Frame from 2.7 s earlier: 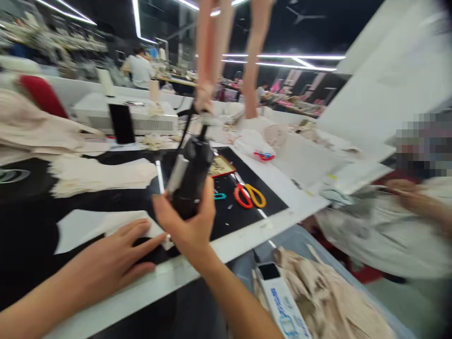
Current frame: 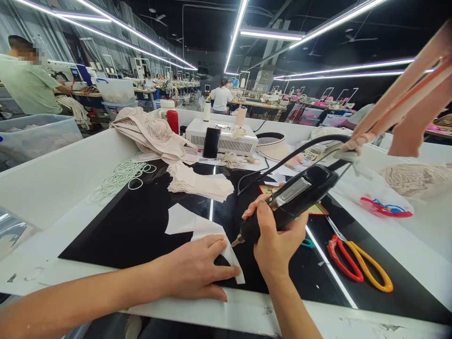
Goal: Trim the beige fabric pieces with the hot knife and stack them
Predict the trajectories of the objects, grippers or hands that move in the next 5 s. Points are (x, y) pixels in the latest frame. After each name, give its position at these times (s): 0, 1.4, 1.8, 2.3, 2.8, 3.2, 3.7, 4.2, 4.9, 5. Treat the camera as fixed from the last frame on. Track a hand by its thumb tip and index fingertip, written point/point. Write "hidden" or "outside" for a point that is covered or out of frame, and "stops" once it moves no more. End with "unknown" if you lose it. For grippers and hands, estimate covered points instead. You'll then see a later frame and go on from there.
black hot knife: (290, 201) (283, 193) (315, 207) (344, 232) (364, 250) (360, 249) (366, 251) (369, 251) (350, 232) (348, 232)
pale beige fabric piece: (200, 227) (200, 227) (205, 237) (216, 268) (217, 287) stops
left hand: (229, 305)/(241, 272) (230, 307)/(240, 272) (204, 237)/(223, 242) (218, 264)/(222, 259) (242, 281)/(245, 286) (249, 287)/(253, 287) (246, 284)/(253, 284) (244, 282)/(252, 282) stops
right hand: (258, 199)/(277, 197) (253, 190)/(271, 189) (276, 204)/(296, 201) (300, 226)/(316, 220) (311, 241)/(332, 235) (305, 240)/(326, 238) (302, 242)/(330, 233) (305, 244)/(329, 238) (296, 227)/(324, 214) (295, 227)/(322, 216)

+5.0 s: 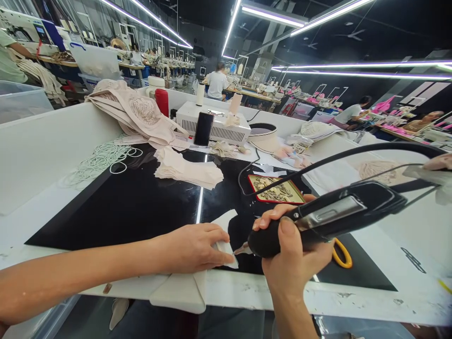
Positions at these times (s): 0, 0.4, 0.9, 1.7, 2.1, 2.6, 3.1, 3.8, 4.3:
black hot knife: (327, 217) (318, 209) (313, 211) (300, 202) (294, 197) (293, 200) (294, 200) (296, 196) (286, 194)
pale beige fabric piece: (198, 268) (197, 270) (199, 270) (198, 267) (200, 268) (211, 269) (213, 267) (207, 267) (208, 265)
left hand: (223, 262)/(233, 262) (222, 262)/(233, 262) (218, 269)/(227, 253) (215, 262)/(224, 250) (215, 265)/(224, 250) (211, 236)/(220, 238) (199, 227)/(215, 236) (195, 232)/(216, 240) (195, 232)/(217, 240)
right hand: (278, 212)/(304, 202) (273, 204)/(295, 204) (266, 208)/(288, 209) (261, 199)/(280, 200) (259, 192)/(277, 193) (255, 196)/(273, 198) (254, 197)/(275, 198) (255, 193)/(277, 192) (251, 189)/(268, 188)

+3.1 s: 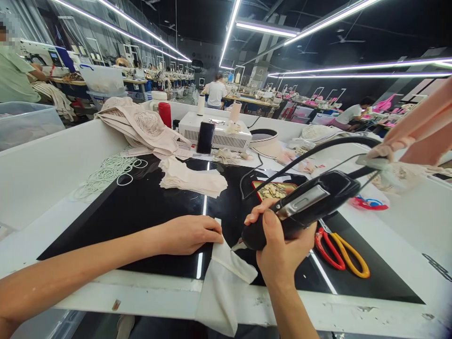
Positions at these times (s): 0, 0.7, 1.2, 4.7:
black hot knife: (302, 207) (302, 203) (291, 201) (294, 179)
pale beige fabric piece: (224, 281) (223, 279) (224, 278) (183, 226)
left hand: (206, 237)/(223, 246) (202, 242)/(224, 250) (202, 242)/(225, 250) (167, 184)/(160, 188)
right hand: (261, 206)/(282, 206) (262, 202)/(284, 201) (257, 197)/(274, 196) (197, 230)/(202, 249)

